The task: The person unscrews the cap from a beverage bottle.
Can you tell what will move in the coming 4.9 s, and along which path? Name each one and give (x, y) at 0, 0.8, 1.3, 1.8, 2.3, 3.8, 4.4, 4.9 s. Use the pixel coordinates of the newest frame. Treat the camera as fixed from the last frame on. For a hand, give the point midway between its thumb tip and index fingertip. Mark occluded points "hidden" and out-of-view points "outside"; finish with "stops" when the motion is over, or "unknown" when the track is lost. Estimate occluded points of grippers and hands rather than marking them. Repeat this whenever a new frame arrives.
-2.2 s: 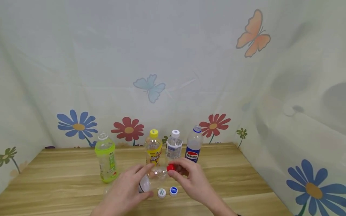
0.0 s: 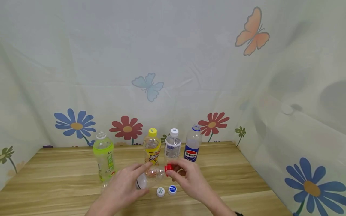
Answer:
clear water bottle with red and green label: (140, 179) (140, 179) (140, 180) (140, 179) (140, 179) (138, 177) (137, 168) (134, 161)
red bottle cap: (169, 169) (169, 170) (170, 171) (169, 168) (169, 168) (173, 164) (178, 169) (183, 179)
left hand: (155, 175) (154, 173) (156, 174) (155, 174) (155, 174) (153, 173) (147, 163) (142, 155)
right hand: (168, 166) (168, 167) (170, 170) (169, 164) (169, 166) (173, 163) (177, 168) (183, 178)

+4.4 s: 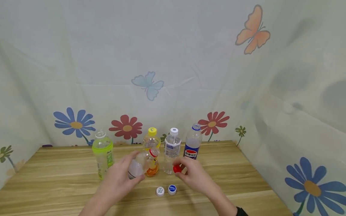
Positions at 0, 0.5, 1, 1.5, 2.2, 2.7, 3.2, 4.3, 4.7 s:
clear water bottle with red and green label: (136, 167) (133, 161) (134, 157) (132, 156) stops
red bottle cap: (177, 169) (183, 179) (185, 184) (185, 188) stops
left hand: (146, 162) (141, 154) (140, 150) (137, 147) (134, 143) (134, 142) (134, 142) (134, 147) (136, 148)
right hand: (176, 168) (182, 178) (185, 183) (186, 187) (187, 187) (186, 179) (182, 159) (176, 140) (174, 140)

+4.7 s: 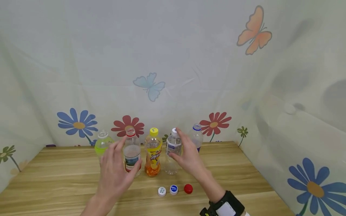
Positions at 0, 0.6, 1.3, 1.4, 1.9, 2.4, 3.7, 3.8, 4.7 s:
clear tea bottle with white label: (173, 152) (173, 154) (172, 157) (171, 158) (165, 163) (156, 169) (153, 174) stops
white tea bottle cap: (175, 131) (175, 134) (178, 137) (178, 138) (174, 142) (169, 148) (174, 159) (175, 160) (173, 162)
left hand: (138, 148) (143, 153) (152, 161) (153, 162) (156, 164) (158, 168) (156, 172) (156, 173) (153, 173)
right hand: (175, 140) (177, 142) (177, 144) (177, 144) (173, 150) (167, 156) (173, 157) (173, 158) (172, 160)

